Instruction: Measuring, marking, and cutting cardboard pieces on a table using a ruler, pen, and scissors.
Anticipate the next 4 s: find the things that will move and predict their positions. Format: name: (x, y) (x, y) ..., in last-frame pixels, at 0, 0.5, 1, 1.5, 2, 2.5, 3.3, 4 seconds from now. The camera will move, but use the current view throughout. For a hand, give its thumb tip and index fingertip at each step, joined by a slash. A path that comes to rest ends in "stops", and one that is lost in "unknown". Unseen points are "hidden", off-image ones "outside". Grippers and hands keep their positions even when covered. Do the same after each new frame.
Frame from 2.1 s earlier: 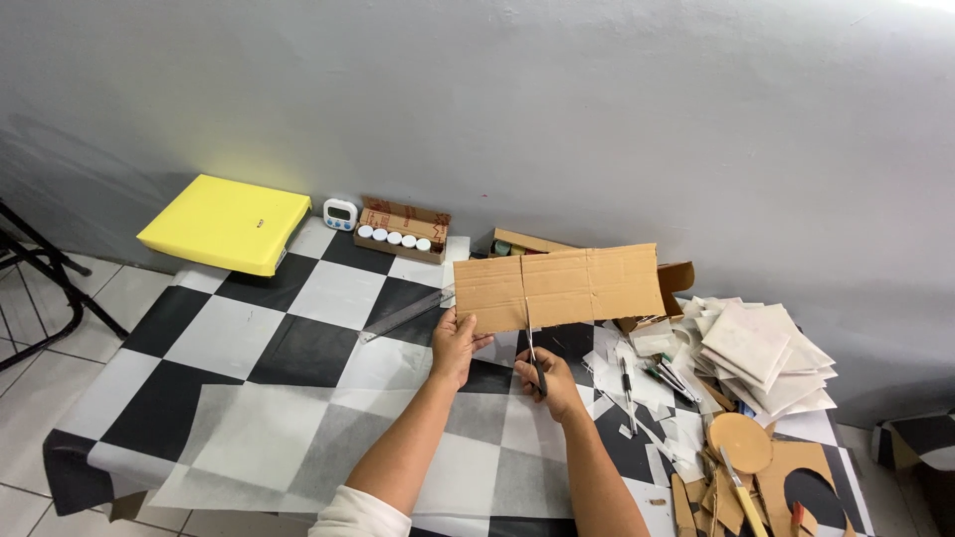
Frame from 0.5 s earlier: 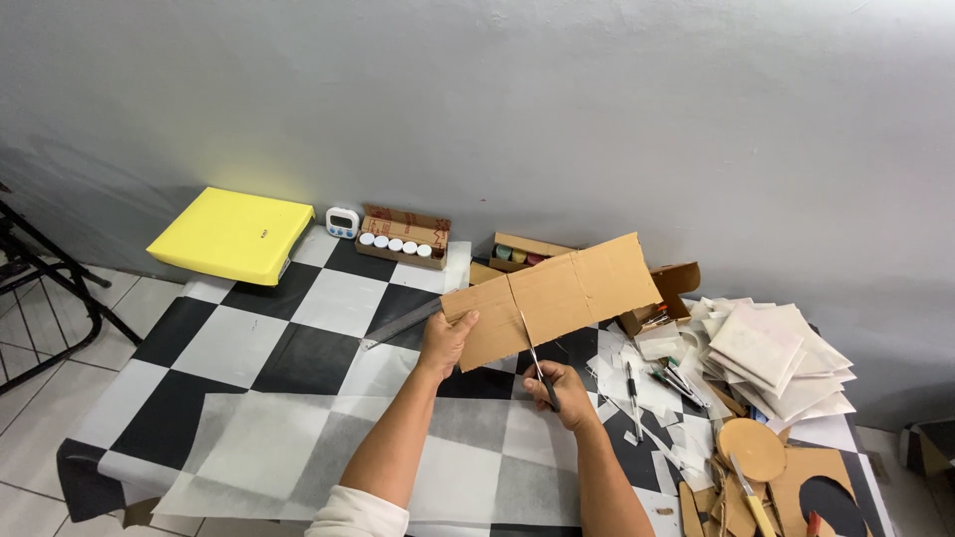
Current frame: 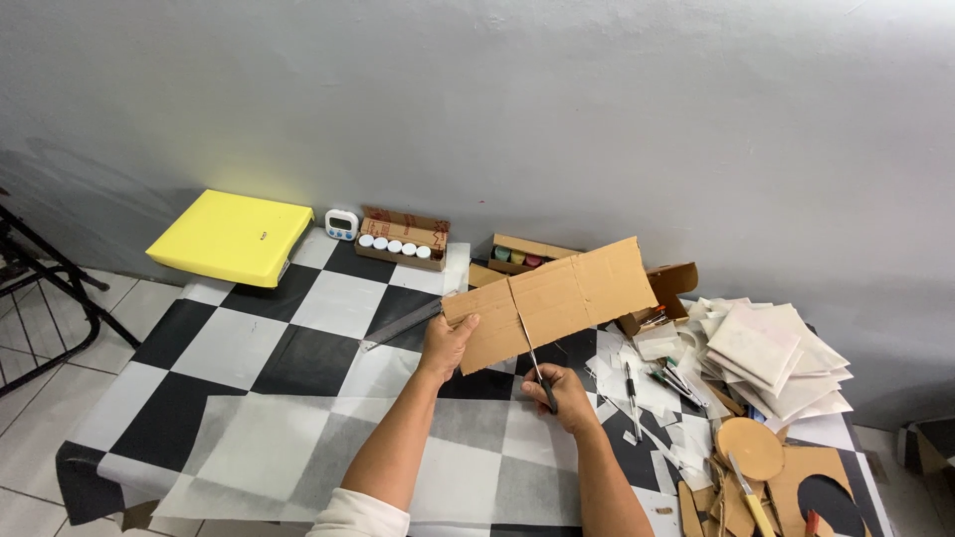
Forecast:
long brown cardboard piece: (552, 303) (559, 307) (557, 307) (557, 309) (558, 308) (567, 307) (576, 311) (604, 299)
black-handled scissors: (539, 370) (542, 371) (543, 371) (543, 371) (544, 372) (549, 374) (552, 376) (556, 363)
left hand: (478, 316)/(475, 308) (487, 319)/(483, 313) (486, 321)/(482, 315) (488, 322)/(484, 318) (488, 323)/(485, 318) (489, 326)/(486, 315) stops
right hand: (516, 388)/(523, 384) (518, 386)/(526, 380) (520, 385)/(528, 378) (519, 386)/(527, 380) (521, 387)/(530, 378) (526, 386)/(530, 379) (522, 384)/(539, 384) (527, 371)/(540, 375)

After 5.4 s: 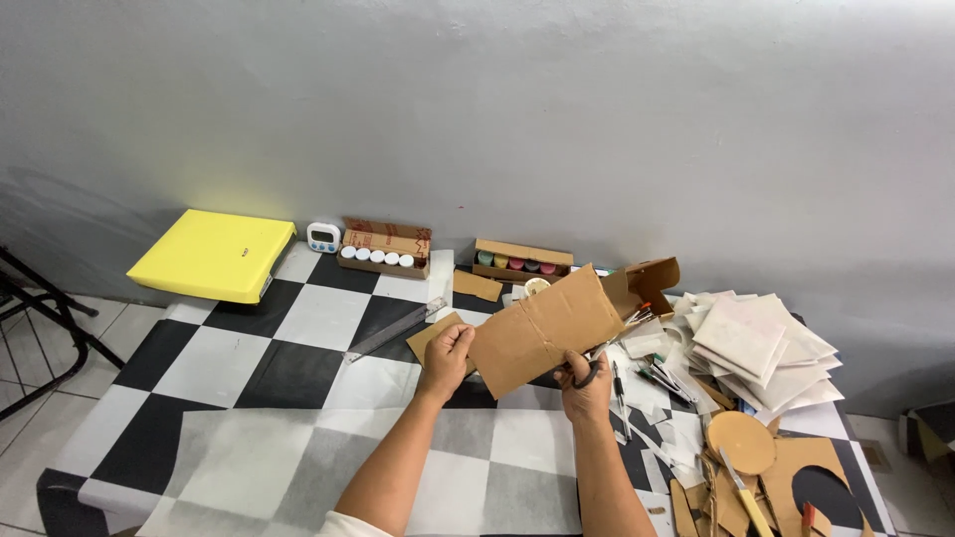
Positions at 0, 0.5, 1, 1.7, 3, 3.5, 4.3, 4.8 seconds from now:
long brown cardboard piece: (545, 330) (561, 319) (553, 319) (478, 286) (462, 283) stops
black-handled scissors: (586, 371) (594, 370) (592, 371) (521, 358) (490, 340) stops
left hand: (471, 329)/(477, 333) (468, 342)/(471, 344) (510, 358)/(510, 352) (452, 324)/(445, 318) (434, 321)/(425, 311) stops
right hand: (564, 348)/(580, 338) (576, 344)/(595, 340) (571, 344)/(592, 338) (496, 366)/(508, 362) (473, 352)/(481, 354) stops

